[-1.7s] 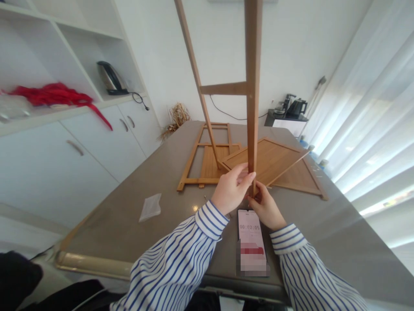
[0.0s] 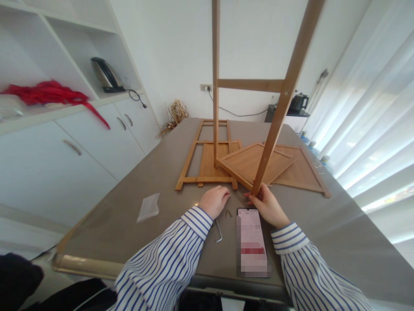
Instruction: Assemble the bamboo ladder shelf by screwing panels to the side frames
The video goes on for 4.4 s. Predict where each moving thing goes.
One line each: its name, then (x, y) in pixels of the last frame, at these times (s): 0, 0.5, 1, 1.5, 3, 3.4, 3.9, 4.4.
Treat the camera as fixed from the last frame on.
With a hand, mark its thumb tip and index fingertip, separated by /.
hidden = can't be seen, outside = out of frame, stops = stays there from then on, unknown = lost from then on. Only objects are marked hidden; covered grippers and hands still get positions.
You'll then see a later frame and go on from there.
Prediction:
small dark screw: (229, 196) (249, 196) (249, 197) (250, 198) (250, 197) (249, 197) (249, 198) hidden
left hand: (230, 196)/(230, 197) (249, 197)/(251, 196) (249, 198)/(250, 197) (251, 198)/(250, 198) (251, 198)/(251, 198) (248, 197)/(250, 197) (248, 197)/(250, 198) (226, 192)/(227, 191)

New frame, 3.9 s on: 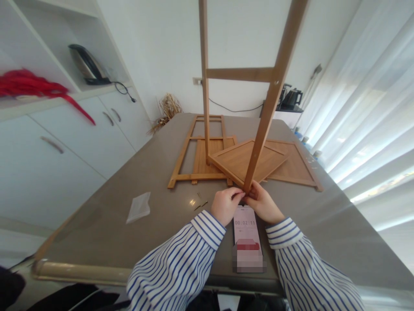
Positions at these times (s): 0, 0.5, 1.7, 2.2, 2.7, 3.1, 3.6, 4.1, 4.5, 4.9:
silver hex key: (214, 232) (214, 232) (214, 232) (214, 238) (216, 236) (229, 214) (239, 195) stops
left hand: (243, 194)/(245, 194) (220, 189)/(222, 188) (212, 228)/(215, 229) (212, 232)/(213, 232) (210, 231)/(211, 232) (222, 216)/(223, 217) (238, 198)/(240, 197) (239, 198)/(241, 199) (238, 198)/(242, 199) (238, 197)/(241, 195)

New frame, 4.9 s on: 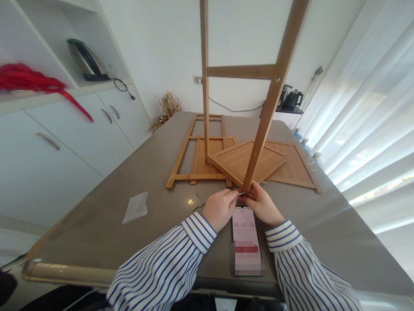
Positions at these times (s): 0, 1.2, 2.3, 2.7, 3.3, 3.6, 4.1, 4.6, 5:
silver hex key: (239, 194) (236, 188) (249, 198) (247, 201) (242, 203) (242, 203) (241, 204) (239, 199) (238, 195)
left hand: (237, 199)/(241, 196) (240, 196)/(241, 188) (244, 200)/(247, 196) (245, 199)/(245, 195) (243, 198)/(241, 194) (243, 197)/(241, 194) (241, 197)/(242, 194) (240, 198)/(239, 198) (240, 198)/(242, 195)
right hand: (242, 201)/(242, 180) (242, 201)/(241, 181) (242, 202)/(241, 179) (242, 205)/(241, 179) (249, 191)/(242, 183) stops

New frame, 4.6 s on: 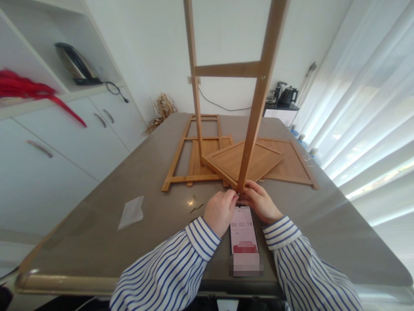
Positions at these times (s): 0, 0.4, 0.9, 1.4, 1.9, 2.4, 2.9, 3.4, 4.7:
silver hex key: (236, 199) (235, 195) (229, 186) (235, 189) (243, 197) (239, 206) (235, 197) (234, 195) (239, 203)
left hand: (236, 198)/(236, 198) (237, 198)/(239, 195) (235, 196)/(235, 188) (236, 198)/(238, 197) (239, 200)/(240, 198) (239, 201)/(239, 196) (235, 200)/(236, 198) (234, 198)/(237, 193) (239, 204)/(240, 200)

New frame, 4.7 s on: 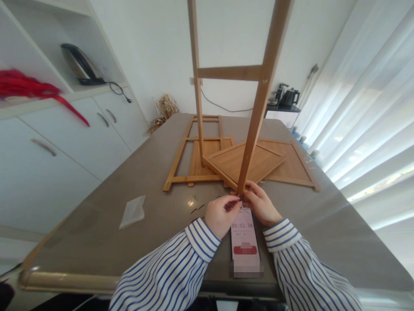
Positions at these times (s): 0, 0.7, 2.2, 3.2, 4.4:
silver hex key: (240, 204) (236, 198) (233, 189) (239, 202) (235, 198)
left hand: (240, 205)/(241, 201) (234, 202)/(237, 199) (235, 199)/(234, 193) (239, 203)/(239, 202) (233, 201)/(236, 197)

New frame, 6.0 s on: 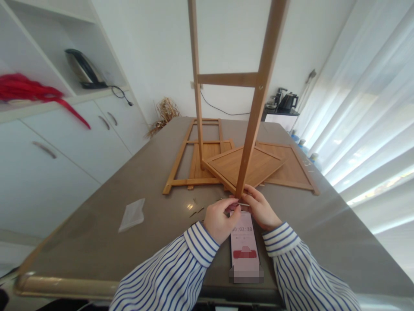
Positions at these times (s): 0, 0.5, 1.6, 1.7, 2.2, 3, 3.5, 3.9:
bamboo ladder side frame: (228, 79) (227, 79) (227, 79) (227, 80) (225, 78) (220, 75) stops
silver hex key: (243, 205) (234, 201) (230, 192) (230, 192) (232, 195) (228, 195) (234, 202) (236, 207)
left hand: (238, 208)/(241, 202) (235, 204)/(234, 201) (233, 203)/(230, 195) (233, 203)/(231, 196) (234, 204)/(235, 202) (234, 203)/(232, 200) (237, 209)/(236, 199) (239, 211)/(238, 205)

